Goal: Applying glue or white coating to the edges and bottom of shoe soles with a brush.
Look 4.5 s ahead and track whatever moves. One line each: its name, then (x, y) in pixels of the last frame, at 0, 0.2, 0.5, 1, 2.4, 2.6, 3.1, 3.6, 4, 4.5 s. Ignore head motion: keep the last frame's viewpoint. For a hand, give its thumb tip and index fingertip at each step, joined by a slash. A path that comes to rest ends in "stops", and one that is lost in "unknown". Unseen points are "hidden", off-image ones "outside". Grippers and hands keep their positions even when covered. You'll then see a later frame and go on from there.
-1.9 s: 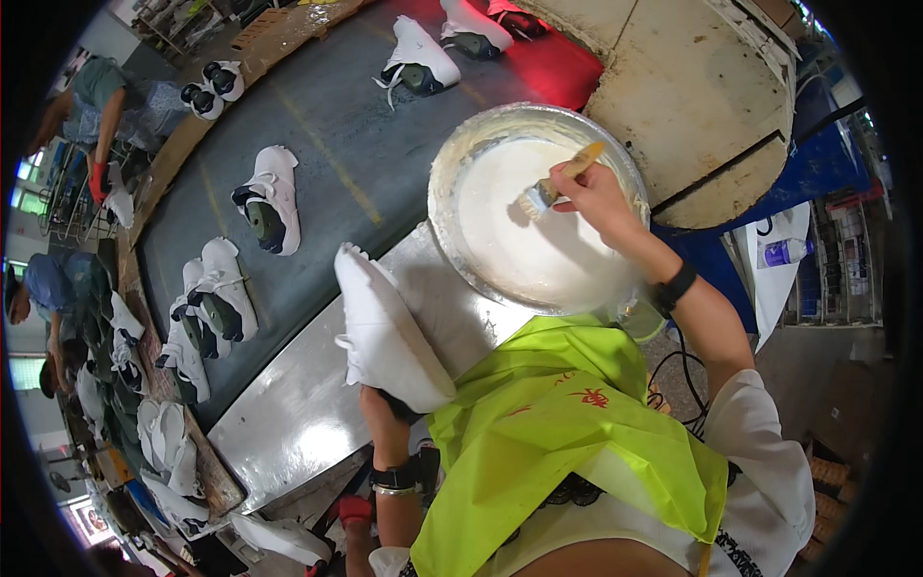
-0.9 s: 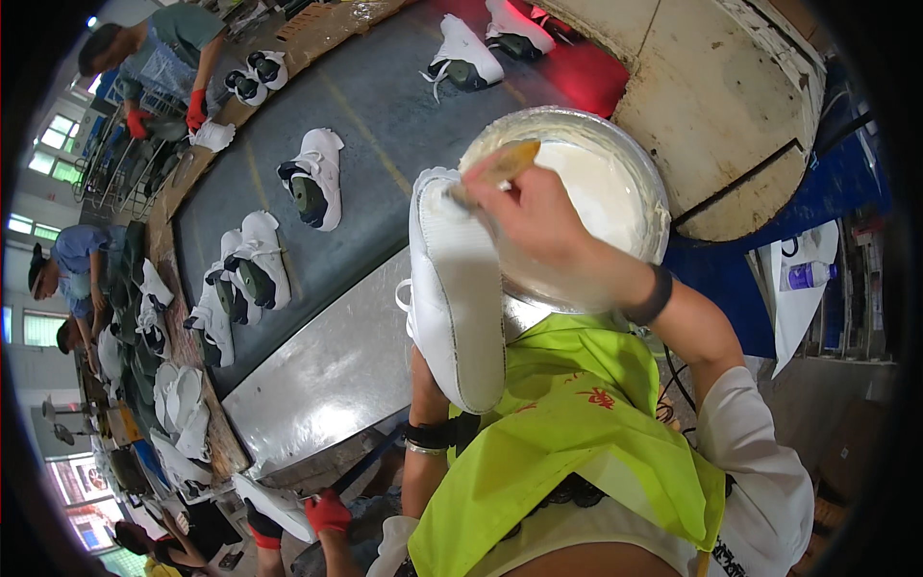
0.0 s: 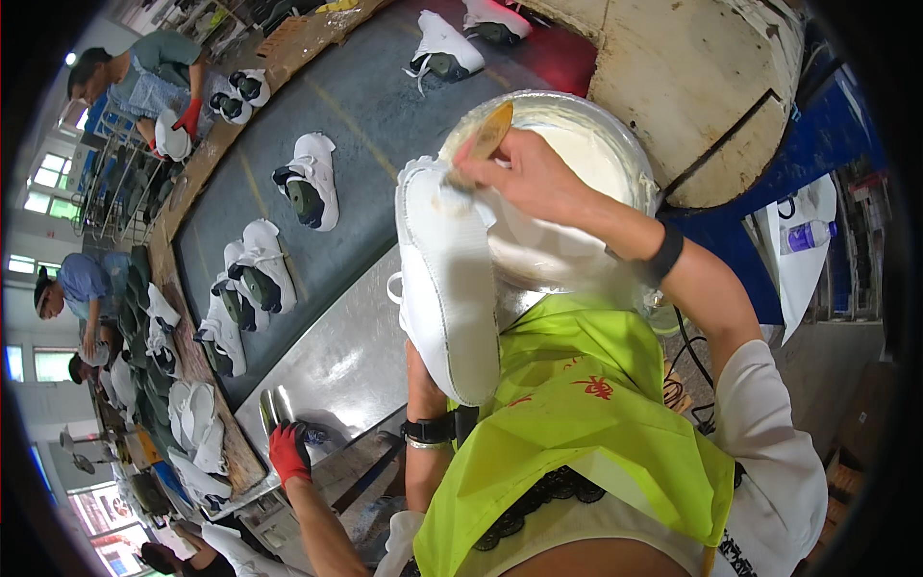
wooden-handled glue brush: (480, 149) (498, 185) (482, 195) (534, 188) (602, 160) (607, 161) (591, 163) (590, 170) (595, 160) (570, 168)
white and green sneaker: (447, 281) (447, 278) (445, 281) (438, 290) (394, 81) (393, 75) (415, 55) stops
white and green sneaker: (309, 182) (309, 182) (309, 182) (309, 182) (309, 182) (309, 182) (309, 182) (316, 179) (325, 157) (353, 219)
left hand: (431, 316)/(445, 298) (434, 310)/(443, 290) (426, 314)/(438, 295) (431, 318)/(440, 296) (369, 110)/(383, 112) (392, 102)/(389, 111) (341, 177)/(288, 164) (301, 175)/(277, 210) (297, 161)/(312, 180) (346, 244)/(369, 232)
right hand: (460, 173)/(461, 173) (477, 193)/(472, 184) (471, 215)/(469, 205) (512, 197)/(511, 196) (589, 163)/(587, 159) (602, 159)/(600, 157) (587, 154)/(584, 156) (585, 167)/(583, 166) (591, 158)/(588, 154) (558, 168)/(558, 170)

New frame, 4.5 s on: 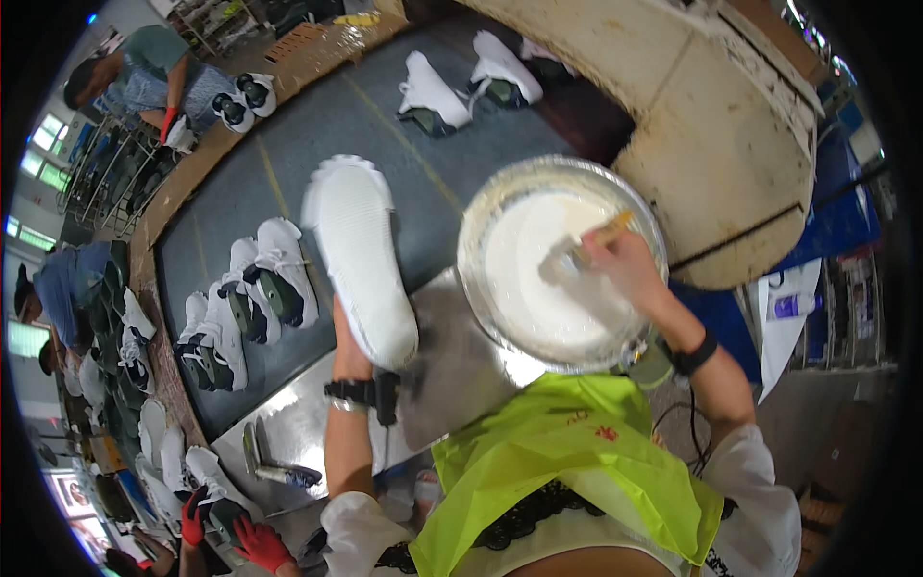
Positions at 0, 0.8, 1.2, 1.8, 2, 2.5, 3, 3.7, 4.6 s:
wooden-handled glue brush: (596, 241) (530, 216) (517, 214) (513, 244) (493, 263) (510, 228) (537, 191) (556, 293) (527, 317)
white and green sneaker: (361, 260) (467, 344) (483, 349) (477, 350) (478, 352) (469, 351) (445, 347) (413, 364) (400, 317)
left hand: (349, 284)/(374, 273) (430, 354)/(463, 335) (437, 356)/(479, 335) (437, 357)/(466, 341) (433, 357)/(465, 340) (428, 359)/(461, 341) (435, 347)/(463, 332) (430, 392)/(453, 372) (390, 336)/(408, 312)
right hand: (586, 241)/(583, 241) (521, 223)/(514, 215) (506, 221)/(495, 225) (502, 259)/(497, 253) (491, 297)/(484, 287) (502, 265)/(494, 253) (525, 210)/(517, 210) (548, 295)/(535, 280) (519, 324)/(513, 312)

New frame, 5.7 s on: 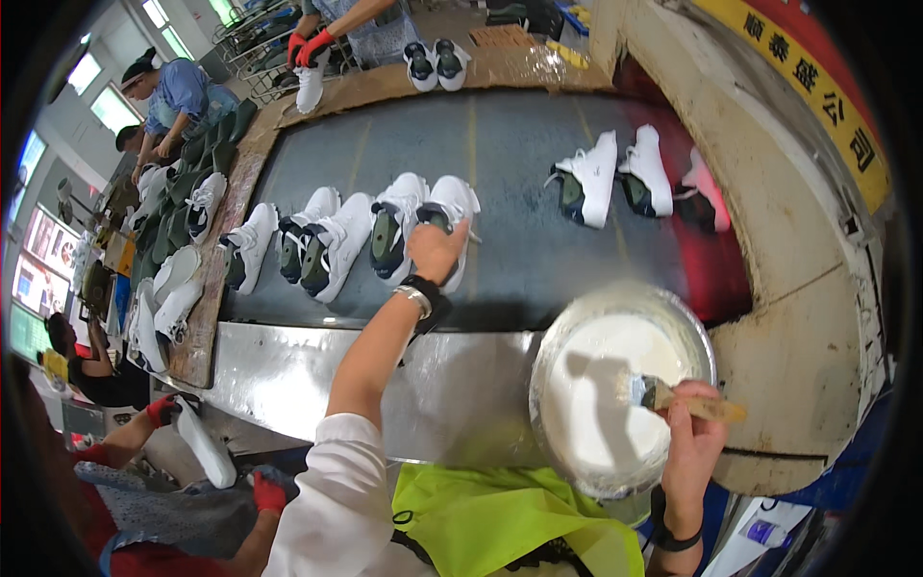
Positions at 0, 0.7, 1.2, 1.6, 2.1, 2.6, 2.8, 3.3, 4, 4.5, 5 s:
wooden-handled glue brush: (684, 401) (684, 438) (641, 372) (641, 361) (618, 353) (637, 371) (574, 453) (578, 415) (619, 379) (627, 377) (661, 399)
white and green sneaker: (447, 224) (470, 298) (461, 419) (513, 437) (523, 448) (522, 438) (524, 434) (513, 466) (509, 455) (478, 430) (544, 217)
left hand: (467, 223)/(429, 232) (461, 267)/(460, 281) (432, 430)/(450, 416) (472, 413)/(503, 419) (472, 407)/(514, 414) (478, 398)/(510, 406) (476, 395)/(509, 400) (483, 415)/(513, 415) (462, 407)/(503, 407) (430, 407)/(469, 406) (507, 200)/(531, 210)
right hand: (675, 403)/(680, 394) (684, 438)/(683, 429) (628, 377)/(632, 373) (628, 366)/(624, 357) (608, 356)/(598, 350) (621, 383)/(618, 375) (569, 439)/(572, 428) (566, 420)/(566, 415) (600, 394)/(593, 380) (618, 390)/(609, 373) (658, 395)/(652, 388)

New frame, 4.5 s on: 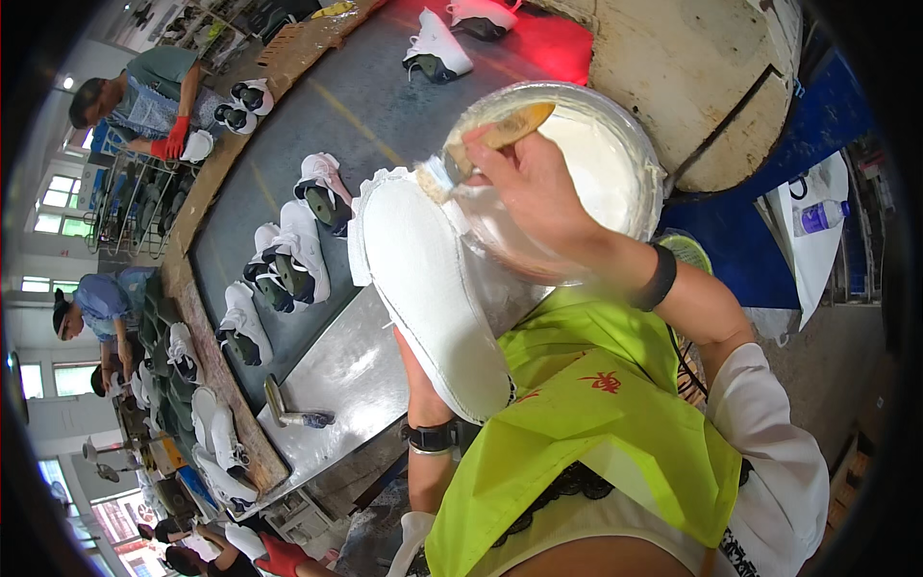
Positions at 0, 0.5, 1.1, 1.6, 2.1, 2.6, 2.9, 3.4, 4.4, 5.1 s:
wooden-handled glue brush: (483, 147) (557, 146) (561, 128) (596, 152) (574, 158) (537, 153) (477, 149) (513, 161) (520, 245) (430, 206)
white and green sneaker: (431, 296) (374, 119) (406, 67) stops
white and green sneaker: (326, 193) (326, 193) (326, 193) (321, 187) (376, 314) (469, 288) (482, 284) (461, 292) (442, 297) (454, 300)
left hand: (405, 319)/(439, 295) (350, 138)/(376, 128) (362, 154)/(318, 155) (316, 174)/(303, 206) (382, 341)/(406, 314) (431, 295)/(473, 280) (444, 284)/(479, 274) (427, 295)/(467, 281) (416, 306)/(454, 287) (411, 303)/(448, 281)
right hand: (480, 160)/(472, 159) (549, 145)/(543, 147) (555, 124)/(551, 126) (588, 143)/(581, 143) (558, 160)/(556, 157) (529, 160)/(529, 157) (469, 165)/(467, 163) (503, 171)/(505, 178) (505, 255)/(497, 246) (423, 224)/(428, 218)

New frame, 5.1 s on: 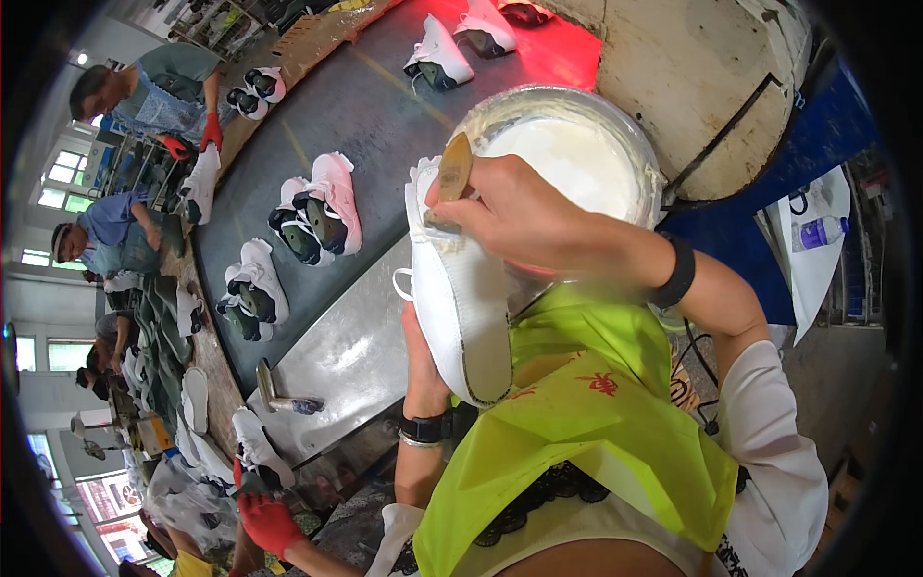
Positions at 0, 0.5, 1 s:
wooden-handled glue brush: (451, 182) (438, 206) (496, 256)
white and green sneaker: (460, 286) (465, 308) (439, 289)
left hand: (420, 282)/(458, 264) (423, 287)/(463, 272) (402, 295)/(439, 276)
right hand: (444, 196)/(447, 193) (442, 221)/(435, 212) (479, 256)/(476, 247)

